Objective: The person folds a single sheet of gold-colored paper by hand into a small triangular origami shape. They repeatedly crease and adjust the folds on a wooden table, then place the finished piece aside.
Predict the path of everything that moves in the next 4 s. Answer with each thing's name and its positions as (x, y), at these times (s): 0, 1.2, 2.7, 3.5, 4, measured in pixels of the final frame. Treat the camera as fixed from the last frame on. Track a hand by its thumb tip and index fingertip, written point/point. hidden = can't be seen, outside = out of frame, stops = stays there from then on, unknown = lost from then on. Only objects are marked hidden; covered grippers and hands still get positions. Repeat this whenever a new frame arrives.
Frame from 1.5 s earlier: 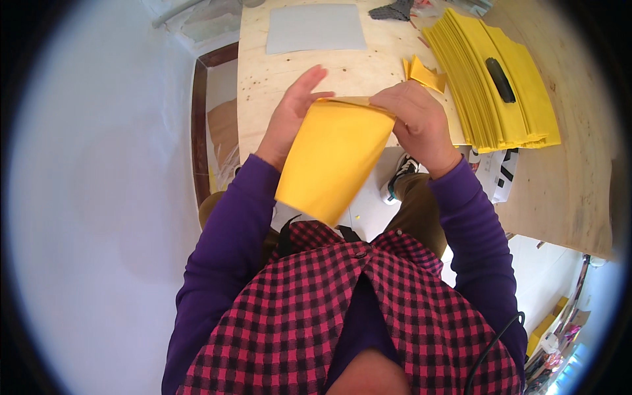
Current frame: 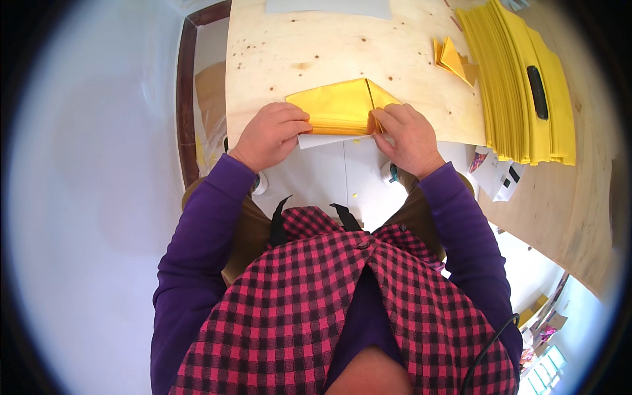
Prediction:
left hand: (292, 133)/(306, 128) (316, 118)/(311, 112) (291, 106)/(291, 99) stops
right hand: (380, 133)/(378, 116) (336, 119)/(343, 108) (352, 107)/(355, 105) stops

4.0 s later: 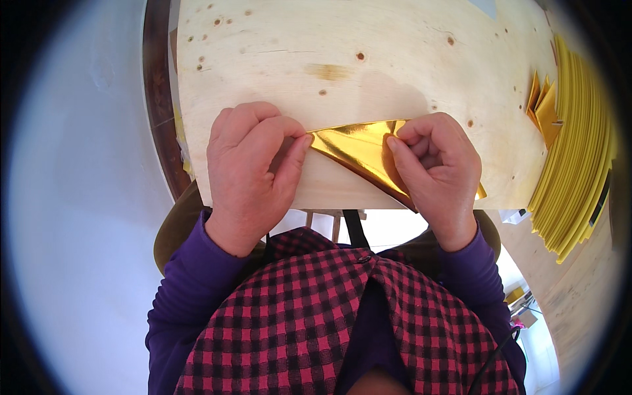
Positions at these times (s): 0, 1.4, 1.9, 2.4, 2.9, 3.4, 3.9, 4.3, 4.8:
gold foil paper sheet: (375, 153) (384, 150) (387, 155) (386, 156) (386, 150) (412, 147) (411, 147) (411, 141) (407, 136)
left hand: (299, 137)/(297, 133) (360, 225)/(379, 158) (360, 219)/(373, 150) (364, 215)/(376, 147) (364, 206)/(378, 140) (363, 189)/(369, 132) (355, 184)/(368, 125) (369, 151)/(370, 108) (329, 103)/(322, 45)
right hand: (393, 143)/(404, 141) (400, 139)/(408, 135) (397, 142)/(406, 138) (400, 136)/(408, 135) (397, 130)/(405, 127) (354, 206)/(374, 159) (349, 222)/(380, 164) (349, 219)/(380, 164) (348, 215)/(376, 163)

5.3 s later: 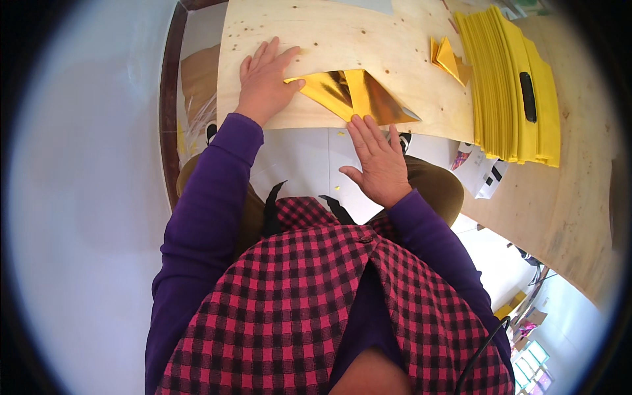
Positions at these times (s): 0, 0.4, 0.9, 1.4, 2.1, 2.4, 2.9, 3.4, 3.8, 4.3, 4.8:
gold foil paper sheet: (354, 95) (355, 95) (351, 97) (356, 105) (355, 102) (354, 83) (340, 101) (336, 103) (338, 104) (342, 98) (347, 101)
left hand: (299, 81)/(297, 49) (302, 81)/(299, 49) (304, 82)/(299, 50) (303, 83)/(310, 60) (324, 89)/(334, 67) (318, 82)/(325, 75) (311, 115)/(320, 105) (315, 130)/(319, 116) (316, 126)/(317, 118) (323, 106)/(320, 102) (325, 97)/(324, 87)
right hand: (342, 169)/(352, 125) (344, 165)/(353, 121) (314, 129)/(333, 86) (413, 118)/(414, 106) (385, 111)/(393, 103) (389, 110)/(391, 105) (354, 131)/(356, 126) (357, 135)/(357, 125) (372, 140)/(361, 121) (382, 117)/(372, 106) (391, 112)/(384, 99)

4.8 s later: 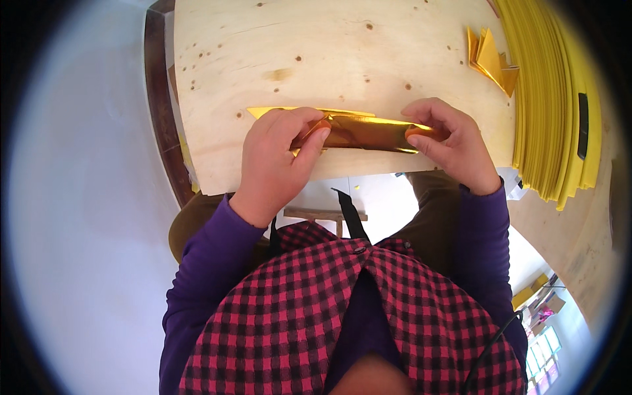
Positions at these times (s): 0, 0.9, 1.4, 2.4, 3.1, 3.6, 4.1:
left hand: (322, 132)/(320, 118) (321, 136)/(322, 120) (321, 135)/(322, 121) (314, 144)/(338, 115) (315, 144)/(338, 118) stops
right hand: (413, 139)/(404, 120) (414, 149)/(400, 119) (414, 149)/(399, 119) (414, 149)/(397, 118) (415, 153)/(398, 118) (365, 202)/(365, 116) (343, 210)/(352, 126)

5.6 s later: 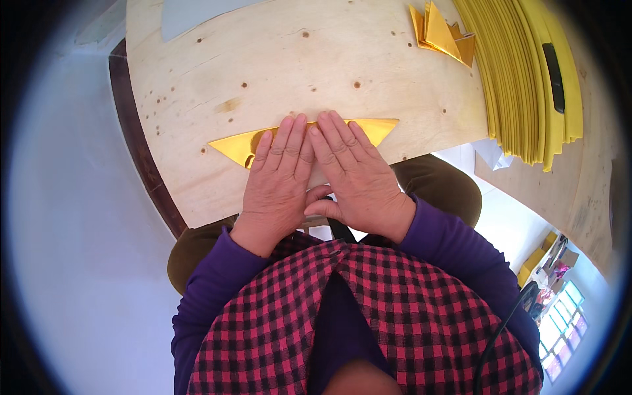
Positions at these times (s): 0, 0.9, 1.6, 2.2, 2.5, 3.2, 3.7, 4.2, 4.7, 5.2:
gold foil paper sheet: (310, 140) (325, 139) (310, 134) (307, 137) (304, 138) (309, 129) (310, 135) (297, 156) (279, 117) (281, 116)
left hand: (327, 186)/(311, 126) (329, 187)/(311, 124) (316, 173)/(315, 120) (310, 185)/(299, 126) (300, 186)/(296, 131) (293, 122)/(289, 114) (291, 130)/(286, 124) (279, 158)/(285, 159) (284, 150)/(289, 140) (279, 148)/(283, 138)
right hand: (304, 211)/(313, 129) (347, 187)/(359, 118) (300, 191)/(313, 115) (302, 191)/(315, 116) unknown

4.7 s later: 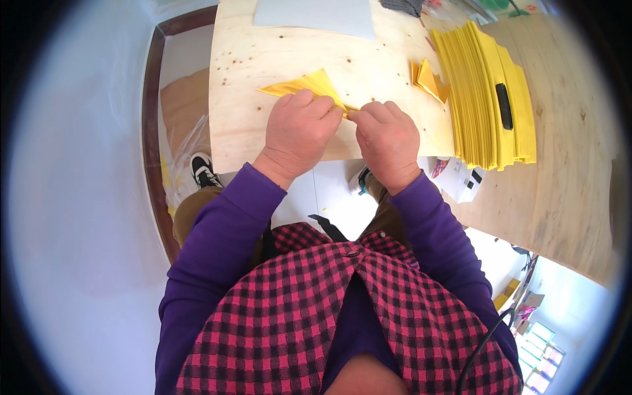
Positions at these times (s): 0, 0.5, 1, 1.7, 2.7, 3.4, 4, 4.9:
gold foil paper sheet: (331, 99) (321, 106) (318, 119) (312, 116) (318, 122) (323, 127) stops
left hand: (329, 120)/(335, 113) (314, 128)/(320, 121) (299, 135)/(308, 126) (304, 141)/(307, 128) (318, 139)/(321, 110) (313, 131)/(327, 105) (310, 126)/(331, 112) (314, 145)/(332, 118)
right hand: (362, 129)/(355, 120) (338, 143)/(330, 128) (333, 155)/(333, 135) (299, 171)/(317, 118) (316, 179)/(327, 126) (351, 172)/(335, 158) (337, 167)/(322, 159) (331, 170)/(319, 163)

